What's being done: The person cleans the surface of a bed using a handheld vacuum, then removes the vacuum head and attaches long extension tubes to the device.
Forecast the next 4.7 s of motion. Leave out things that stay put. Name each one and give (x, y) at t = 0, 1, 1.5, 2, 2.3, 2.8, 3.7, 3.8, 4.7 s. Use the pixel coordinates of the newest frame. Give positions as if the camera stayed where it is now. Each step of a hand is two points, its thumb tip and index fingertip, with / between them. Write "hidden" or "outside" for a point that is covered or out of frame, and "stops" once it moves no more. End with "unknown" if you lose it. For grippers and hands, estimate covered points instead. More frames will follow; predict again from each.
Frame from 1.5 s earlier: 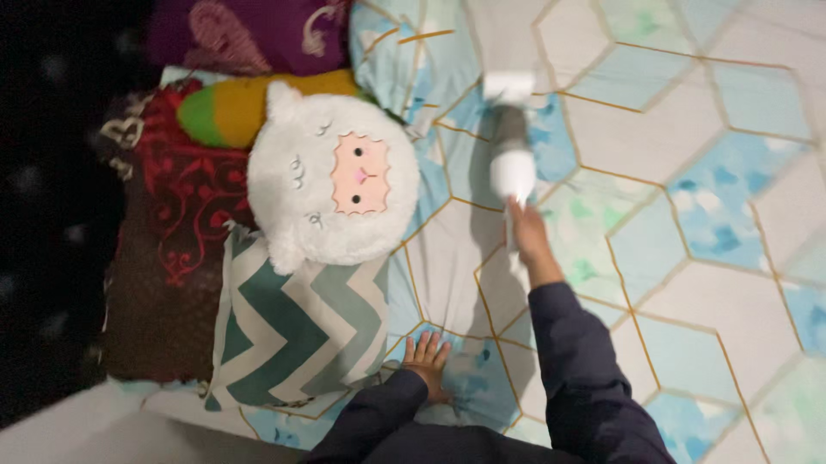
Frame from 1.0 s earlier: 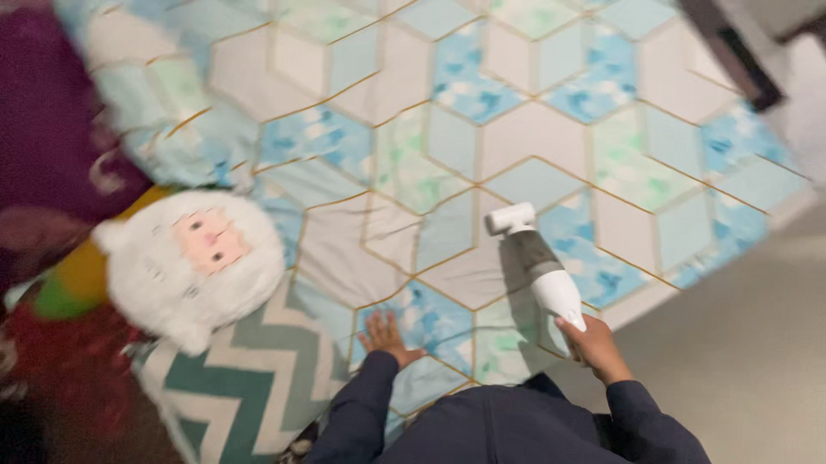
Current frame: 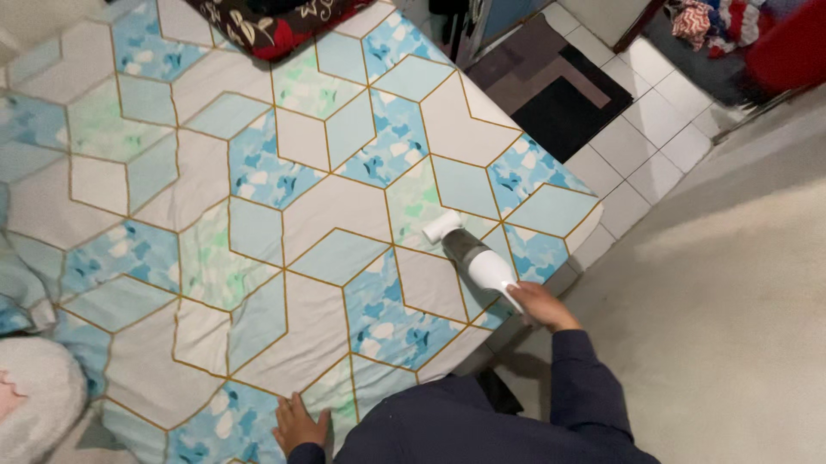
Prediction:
white handheld vacuum: (476, 258) (459, 213) (554, 218) (476, 121) (471, 115) (568, 193) (540, 103) (562, 108) (400, 2)
left hand: (331, 404)/(291, 385) (377, 370)/(344, 348) (510, 277)/(476, 254) (513, 288)/(477, 264) (510, 287)/(478, 262) (510, 289)/(475, 266) (601, 205)/(562, 190) (603, 203)/(565, 192) (583, 179)/(563, 192)
right hand: (509, 286)/(509, 301) (483, 231)/(493, 252) (599, 240)/(603, 241) (502, 135)/(513, 153) (497, 127)/(504, 147) (606, 207)/(612, 226) (571, 114)/(576, 127) (591, 119)/(597, 131) (420, 2)/(431, 18)

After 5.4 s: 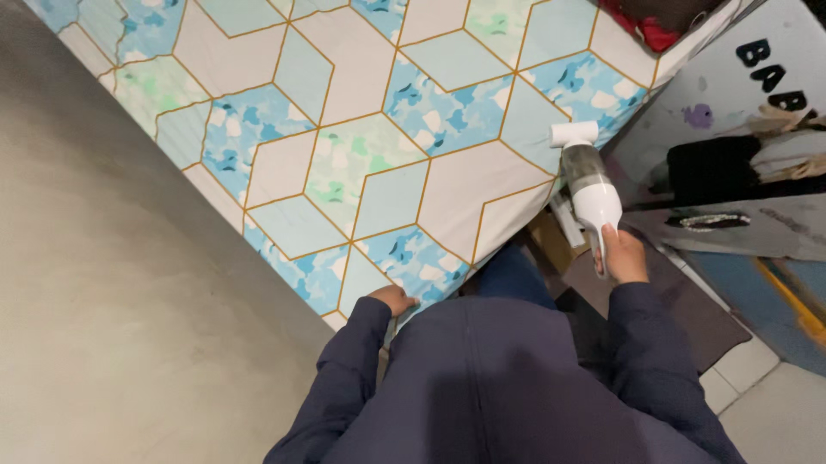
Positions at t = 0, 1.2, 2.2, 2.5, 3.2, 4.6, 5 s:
white handheld vacuum: (591, 189) (605, 23) (494, 96) (418, 177) (478, 246) (283, 248) (223, 200)
left hand: (417, 302)/(399, 305) (490, 236)/(471, 191) (459, 249)/(435, 235) (432, 297)/(404, 303) (344, 351)/(349, 341) (305, 272)/(279, 283) (314, 269)/(290, 281)
right hand: (607, 226)/(598, 246) (645, 46)/(645, 65) (542, 69)/(548, 68) (450, 150)/(453, 147) (521, 234)/(524, 227) (306, 269)/(319, 284) (244, 219)/(259, 233)

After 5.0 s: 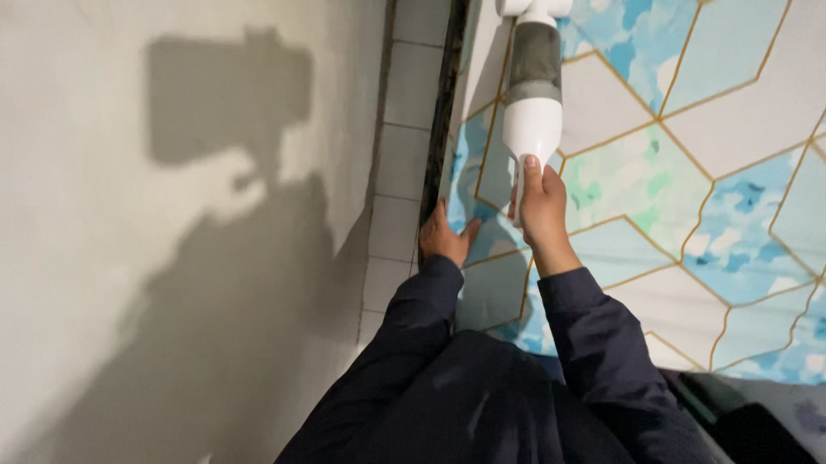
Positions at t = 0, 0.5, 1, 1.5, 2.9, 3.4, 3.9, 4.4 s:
white handheld vacuum: (533, 102) outside (577, 9) (579, 376) (550, 414) (541, 410) (500, 391) (539, 400)
left hand: (479, 221)/(440, 199) (477, 221)/(447, 200) (477, 223)/(444, 200) (479, 225)/(445, 203) (456, 351)/(456, 330) (437, 360)/(442, 333) (435, 350)/(431, 328) (447, 360)/(459, 331)
right hand: (533, 156)/(516, 175) outside (577, 82)/(563, 110) (596, 440)/(585, 433) outside/(573, 460) (573, 463)/(576, 443) (531, 444)/(536, 437) (557, 458)/(550, 453)

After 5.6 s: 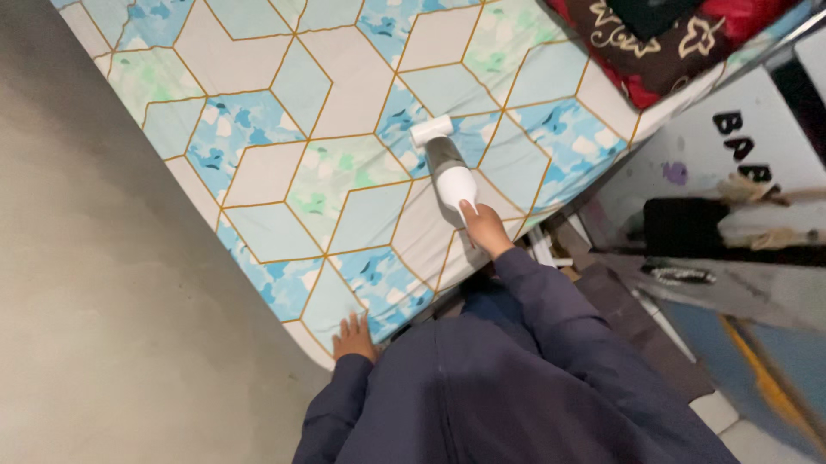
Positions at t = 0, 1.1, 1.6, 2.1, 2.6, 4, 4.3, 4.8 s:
white handheld vacuum: (450, 171) (590, 152) (664, 26) (642, 23) outside outside (682, 3) outside
left hand: (378, 348)/(364, 312) (427, 272)/(413, 249) (432, 270)/(412, 247) (448, 219)/(429, 206) (439, 218)/(422, 209) stops
right hand: (463, 202)/(464, 223) (603, 200)/(590, 217) (660, 73)/(642, 96) (625, 75)/(608, 83) (643, 36)/(619, 51) outside (670, 50)/(650, 75) (687, 25)/(662, 46)

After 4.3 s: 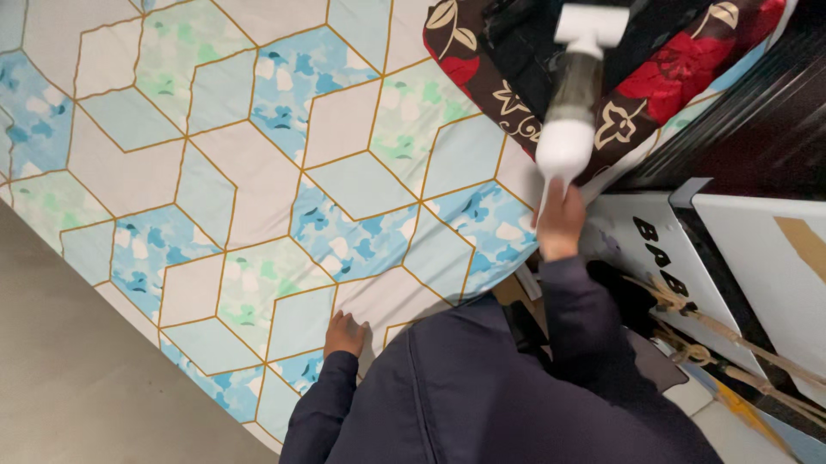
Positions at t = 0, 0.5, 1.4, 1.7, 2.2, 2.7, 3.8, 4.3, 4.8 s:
white handheld vacuum: (569, 122) (594, 93) (571, 175) (562, 227) (525, 291) (510, 333) (521, 284) (494, 300) (434, 356)
left hand: (366, 322)/(349, 312) (366, 323)/(349, 313) (364, 327)/(351, 309) (365, 328)/(351, 309) (369, 352)/(352, 322) (366, 356)/(352, 324) (367, 362)/(351, 331) (371, 368)/(355, 337) (383, 383)/(370, 359)
right hand: (558, 180)/(543, 199) (576, 149)/(555, 164) (551, 229)/(538, 238) (539, 280)/(527, 282) (513, 343)/(503, 343) (503, 381)/(495, 382) (533, 330)/(523, 339) (528, 343)/(529, 357) (480, 377)/(484, 370)

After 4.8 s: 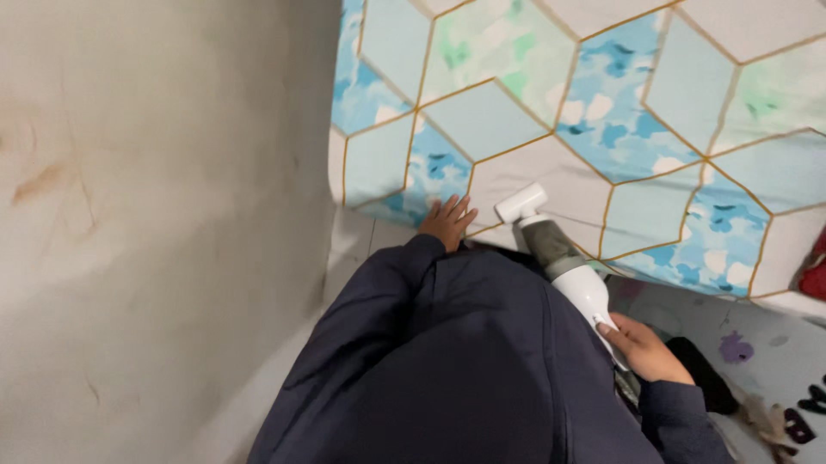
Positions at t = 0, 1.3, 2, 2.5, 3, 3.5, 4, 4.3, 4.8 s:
white handheld vacuum: (568, 271) (594, 241) (544, 242) (738, 320) (698, 289) (824, 205) (779, 206) (717, 286) (790, 165)
left hand: (459, 235)/(474, 209) (444, 256)/(439, 218) (432, 242)/(413, 209) (430, 237)/(414, 207) (494, 216)/(500, 184) (533, 229)/(548, 198) (541, 227)/(546, 196) stops
right hand: (603, 325)/(593, 322) (649, 271)/(657, 276) (588, 278)/(591, 271) (777, 378)/(769, 386) (673, 335)/(650, 337) (808, 255)/(780, 265) (763, 257)/(738, 273) (712, 334)/(692, 328) (753, 207)/(717, 219)

